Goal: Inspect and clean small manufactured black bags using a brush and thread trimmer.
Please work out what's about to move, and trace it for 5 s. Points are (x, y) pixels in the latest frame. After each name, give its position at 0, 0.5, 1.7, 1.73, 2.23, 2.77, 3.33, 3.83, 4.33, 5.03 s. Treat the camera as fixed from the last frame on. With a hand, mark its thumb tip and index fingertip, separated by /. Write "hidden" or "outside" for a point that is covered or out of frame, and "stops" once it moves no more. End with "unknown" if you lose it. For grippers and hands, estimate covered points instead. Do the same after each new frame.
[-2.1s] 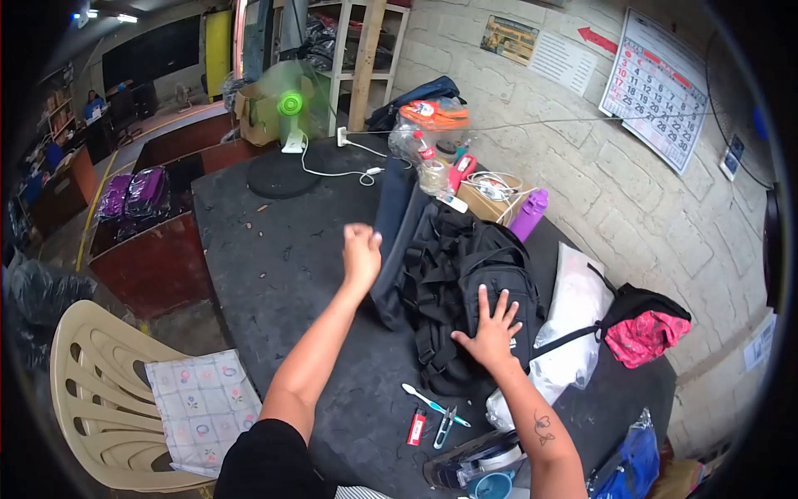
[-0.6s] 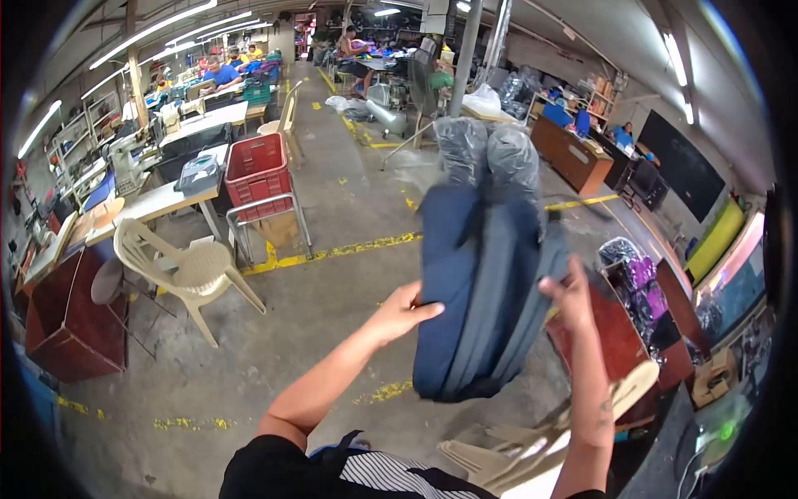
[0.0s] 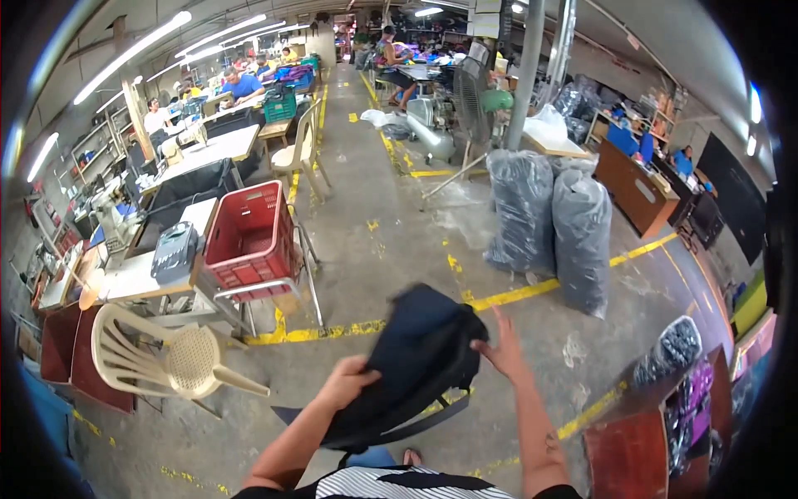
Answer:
navy blue backpack: (409, 362) (359, 199) (382, 83) (384, 84) (404, 54) (457, 72) hidden hidden hidden hidden
left hand: (374, 375)/(377, 372) (345, 201)/(355, 198) (364, 95)/(363, 94) (366, 95)/(365, 94) (369, 97)/(371, 100) (373, 94)/(374, 96) (372, 94)/(373, 96) (362, 117)/(361, 118) (356, 157)/(352, 158) (376, 271)/(374, 279)
right hand: (473, 348)/(493, 308) (432, 255)/(436, 259) (403, 71)/(401, 73) (403, 71)/(402, 74) (415, 51)/(416, 47) (455, 73)/(463, 74) (406, 73)/(408, 71) (351, 127)/(349, 128) (317, 187)/(315, 190) (323, 262)/(323, 274)

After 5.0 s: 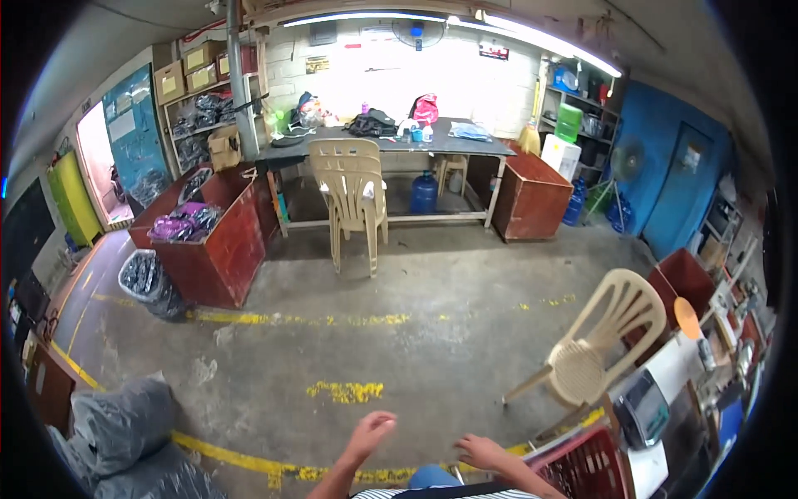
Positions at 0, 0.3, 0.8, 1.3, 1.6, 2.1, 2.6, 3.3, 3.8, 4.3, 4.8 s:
small black Yamaha bag: (375, 119) (375, 119) (375, 119) (375, 119) (375, 119) (379, 121) (371, 114) (359, 126) (359, 119) stops
left hand: (390, 424)/(392, 420) (421, 314)/(424, 315) (386, 195)/(388, 196) (398, 146)/(399, 146) (387, 136)/(388, 136) (374, 114)/(375, 113) (366, 104)/(365, 104) (348, 127)/(354, 125) (358, 115)/(362, 116) (354, 124)/(359, 122) (349, 116)/(356, 114)
right hand: (458, 457)/(456, 445) (483, 362)/(482, 360) (403, 207)/(400, 203) (450, 201)/(450, 201) (419, 155)/(418, 153) (418, 159)/(419, 159) (411, 146)/(411, 146) (365, 119)/(368, 116) (357, 118)/(361, 118) (356, 122)/(358, 123) (367, 114)/(366, 114)

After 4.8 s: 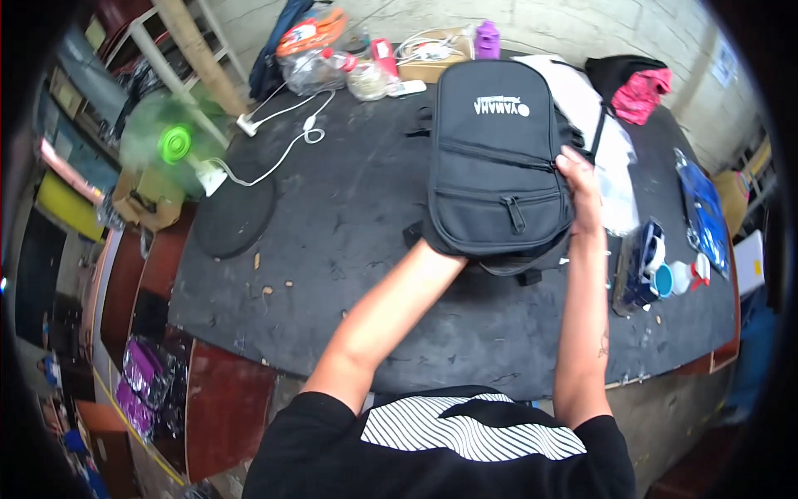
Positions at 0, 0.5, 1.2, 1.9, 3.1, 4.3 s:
small black Yamaha bag: (496, 162) (561, 156) (564, 157) (544, 139) (514, 181) (510, 151)
left hand: (472, 164)/(507, 151) (460, 296)/(450, 250) (201, 362)/(184, 374) (240, 368)/(224, 371) (496, 186)/(479, 161) (491, 146)/(477, 131)
right hand: (563, 158)/(550, 146) (601, 171)/(606, 153) (605, 162)/(604, 154) (592, 151)/(591, 133) (532, 222)/(541, 221) (609, 269)/(606, 262)

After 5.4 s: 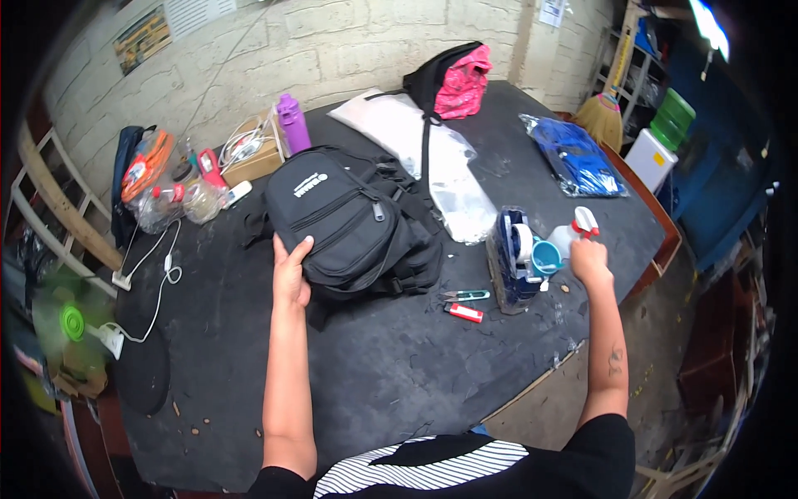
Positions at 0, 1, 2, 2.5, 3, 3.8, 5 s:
small black Yamaha bag: (330, 218) (334, 232) (328, 227) (319, 250) (327, 249) (300, 269) (314, 239)
white and teal toothbrush: (557, 262) (372, 292) (364, 232) (373, 289) (378, 314) (285, 191) (388, 258)
left hand: (312, 236)/(294, 218) (329, 261)/(335, 243) (315, 269)/(323, 238) (298, 276)/(311, 258) (298, 277)/(317, 261) (327, 311)/(322, 283) (321, 298)/(321, 284)
right hand: (580, 255)/(579, 257) (421, 293)/(407, 284) (409, 231)/(390, 223) (420, 287)/(404, 281) (419, 314)/(409, 306) (303, 220)/(316, 210) (412, 278)/(401, 269)

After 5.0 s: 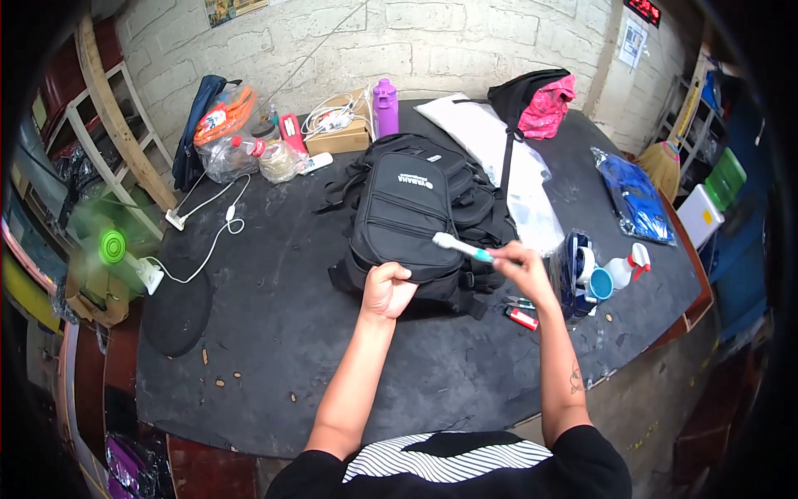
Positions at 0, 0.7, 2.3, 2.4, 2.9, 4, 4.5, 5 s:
small black Yamaha bag: (405, 218) (407, 218) (416, 221) (421, 225) (382, 264) (365, 254) (375, 263) (318, 297)
white and teal toothbrush: (471, 251) (509, 219) (533, 282) stops
green thread trimmer: (520, 302) (520, 302) (520, 302) (520, 302) (520, 300) (454, 273) (447, 272) (454, 250)
left hand: (399, 276)/(404, 262) (370, 248)/(392, 230) (344, 250)/(367, 237) (349, 263)/(368, 240) (378, 276)/(370, 251) (381, 272)/(366, 240) (396, 307)/(398, 286) (306, 328)/(309, 295)
right hand: (486, 274)/(478, 264) (518, 247)/(519, 236) (489, 240)/(456, 231) (487, 246)/(450, 237) (519, 302)/(523, 294) (451, 251)/(433, 257) (416, 282)/(423, 270) (450, 262)/(449, 236)

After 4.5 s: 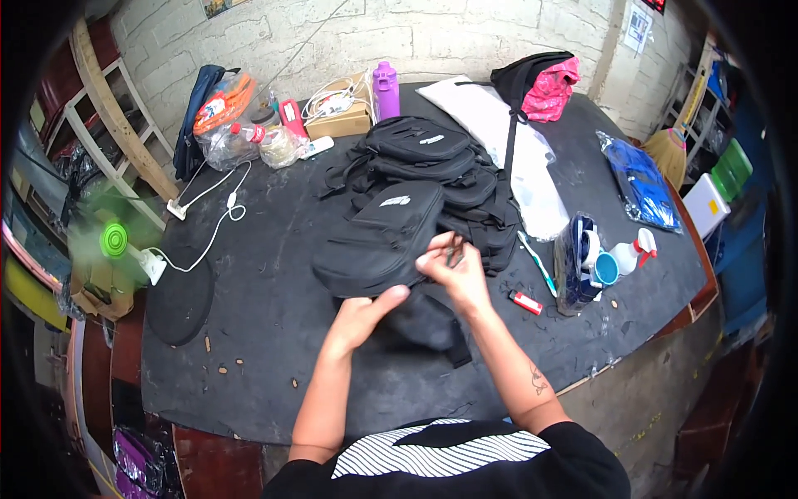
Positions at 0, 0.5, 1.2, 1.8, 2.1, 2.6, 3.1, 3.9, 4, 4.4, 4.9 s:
small black Yamaha bag: (380, 243) (323, 277) (411, 253) (418, 255) (415, 262) (415, 262) (419, 258) (412, 257) (412, 255) (423, 259) (420, 255)
green thread trimmer: (454, 252) (462, 232) (444, 263) (455, 239) (451, 256) (451, 283) (450, 282) (449, 271) (450, 271) (464, 266) (466, 266)
left hand: (402, 287)/(404, 266) (310, 309)/(314, 275) (407, 303)/(398, 309) (399, 253)/(402, 227) (414, 255)/(421, 246) (415, 260)/(420, 257) (423, 274)/(419, 268) (421, 260)/(424, 259) (419, 261)/(423, 259) (396, 242)/(402, 248) (420, 263)/(419, 270)
right hand: (422, 262)/(429, 251) (458, 245)/(458, 218) (414, 292)/(440, 238) (422, 258)/(431, 229) (417, 280)/(431, 243) (424, 298)/(430, 289) (425, 291)/(440, 278) (449, 276)/(453, 263) (450, 277)/(453, 266) (438, 283)/(451, 256) (439, 281)/(452, 253)

